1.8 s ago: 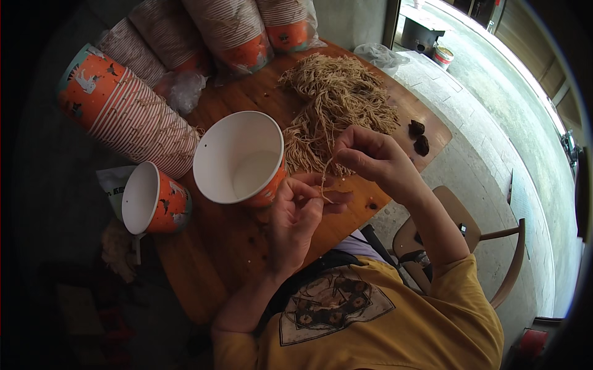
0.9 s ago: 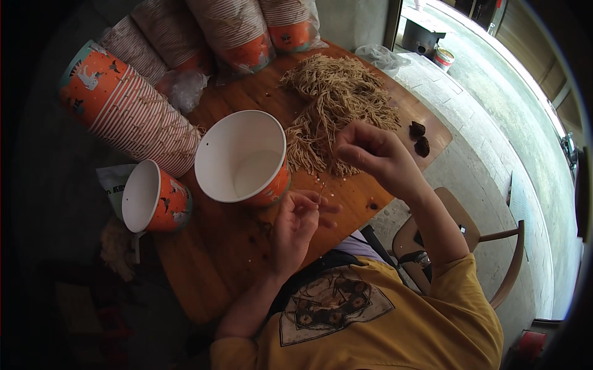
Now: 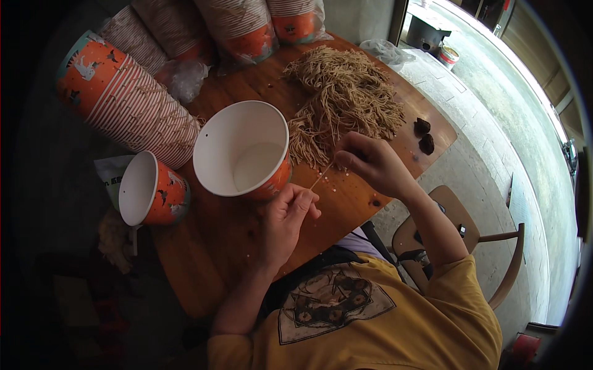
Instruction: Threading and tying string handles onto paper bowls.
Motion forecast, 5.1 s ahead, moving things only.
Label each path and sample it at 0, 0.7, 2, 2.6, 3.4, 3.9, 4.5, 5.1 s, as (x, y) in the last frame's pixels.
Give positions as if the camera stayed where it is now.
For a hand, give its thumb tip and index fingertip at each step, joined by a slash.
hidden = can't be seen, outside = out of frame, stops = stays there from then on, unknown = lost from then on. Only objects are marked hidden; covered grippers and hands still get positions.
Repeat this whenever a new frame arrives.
single tan string: (322, 174) hidden (373, 176) (370, 179) (353, 188) (352, 189) (349, 187) (347, 184)
left hand: (307, 192)/(314, 201) (309, 194)/(303, 192) (302, 211)/(297, 212) (265, 184)/(257, 173) (266, 182)/(270, 155) (265, 182)/(271, 156) (266, 167)/(271, 153) (270, 157)/(273, 160)
right hand: (339, 157)/(340, 154) (333, 171)/(334, 170) (309, 203)/(307, 205) (302, 177)/(305, 182) (284, 169)/(293, 172) (284, 170)/(291, 171) (280, 167)/(289, 171) (278, 165)/(284, 172)

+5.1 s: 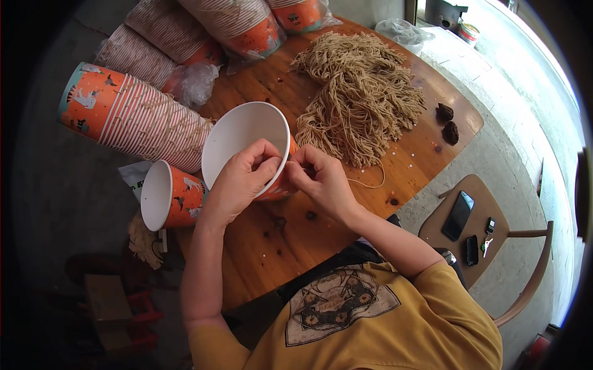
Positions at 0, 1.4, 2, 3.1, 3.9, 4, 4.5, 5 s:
single tan string: (361, 183) (348, 183) (344, 178) (379, 176) (380, 176) (379, 176) stops
left hand: (277, 159)/(281, 161) (335, 208)/(334, 195) (337, 181)/(338, 180) (306, 208)/(322, 238) (316, 228)/(313, 225) (313, 225)/(319, 231) (315, 230)/(319, 237) (301, 288)/(320, 292)
right hand: (288, 166)/(295, 172) (339, 129)/(328, 139) (353, 169)/(347, 162) (333, 220)/(332, 215) (326, 221)/(328, 215) (327, 220)/(328, 214) (325, 228)/(326, 223) (324, 217)/(325, 215)

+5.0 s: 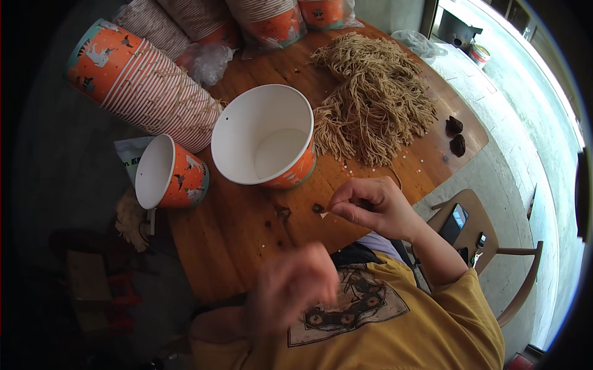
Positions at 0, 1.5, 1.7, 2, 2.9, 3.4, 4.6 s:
orange paper bowl with white interior: (264, 136) (269, 134) (266, 135) (268, 135) (271, 134) (262, 151) (268, 146)
single tan string: (393, 172) (387, 193) (382, 191) (376, 181) (370, 173) (369, 175) (295, 116)
left hand: (322, 279)/(336, 285) (264, 164)/(269, 156) (275, 141)/(283, 138) (291, 142)/(299, 142) (287, 149)/(296, 144) (291, 144)/(292, 148) (288, 129)/(293, 127)
right hand: (337, 210)/(337, 208) (316, 176)/(323, 177) (313, 162)/(321, 161) (307, 156)/(317, 154) (300, 150)/(310, 147) (304, 149)/(305, 145) (298, 121)/(296, 117)

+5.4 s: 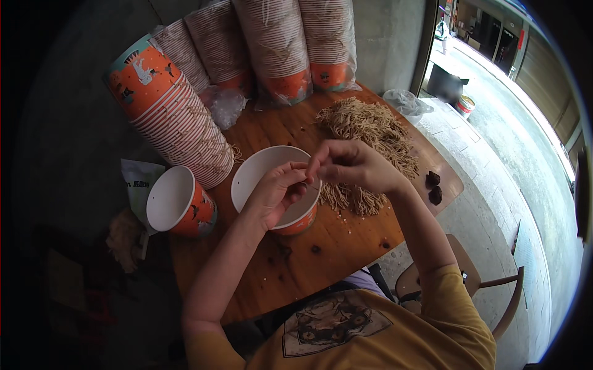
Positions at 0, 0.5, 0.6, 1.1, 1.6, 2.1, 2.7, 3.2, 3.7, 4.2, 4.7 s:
orange paper bowl with white interior: (276, 189) (276, 189) (276, 189) (276, 189) (276, 189) (276, 189) (276, 189) (276, 189) (300, 193) stops
single tan string: (313, 181) (325, 191) (325, 188) (328, 171) (334, 178) (334, 180) (331, 190) (338, 194) (330, 203) (329, 205) (335, 199)
left hand: (306, 170)/(310, 169) (320, 173)/(321, 173) (324, 177)/(326, 177) (332, 185)/(338, 187) (330, 180)/(336, 182) (327, 188)/(334, 186) (329, 194)/(329, 185) (331, 197)/(332, 189) (331, 201)/(330, 190) (331, 203)/(330, 186) (329, 195)/(333, 173)
right hand: (320, 173)/(312, 175) (344, 203)/(334, 203) (336, 176)/(326, 176) (321, 140)/(321, 139) (342, 191)/(346, 183) (327, 206)/(332, 203) (340, 193)/(343, 186) (344, 193)/(343, 183) (340, 200)/(344, 193) stops

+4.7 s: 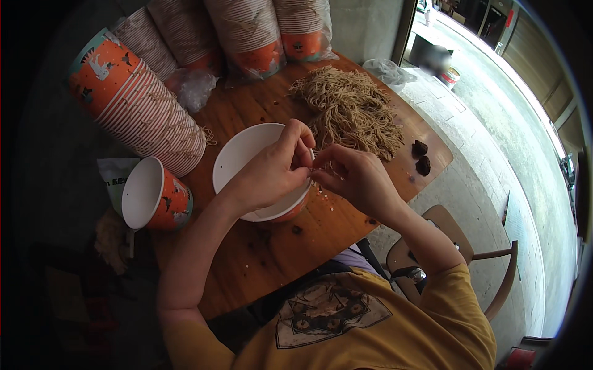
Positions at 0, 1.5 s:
left hand: (306, 171)/(308, 147) (304, 169)/(299, 165)

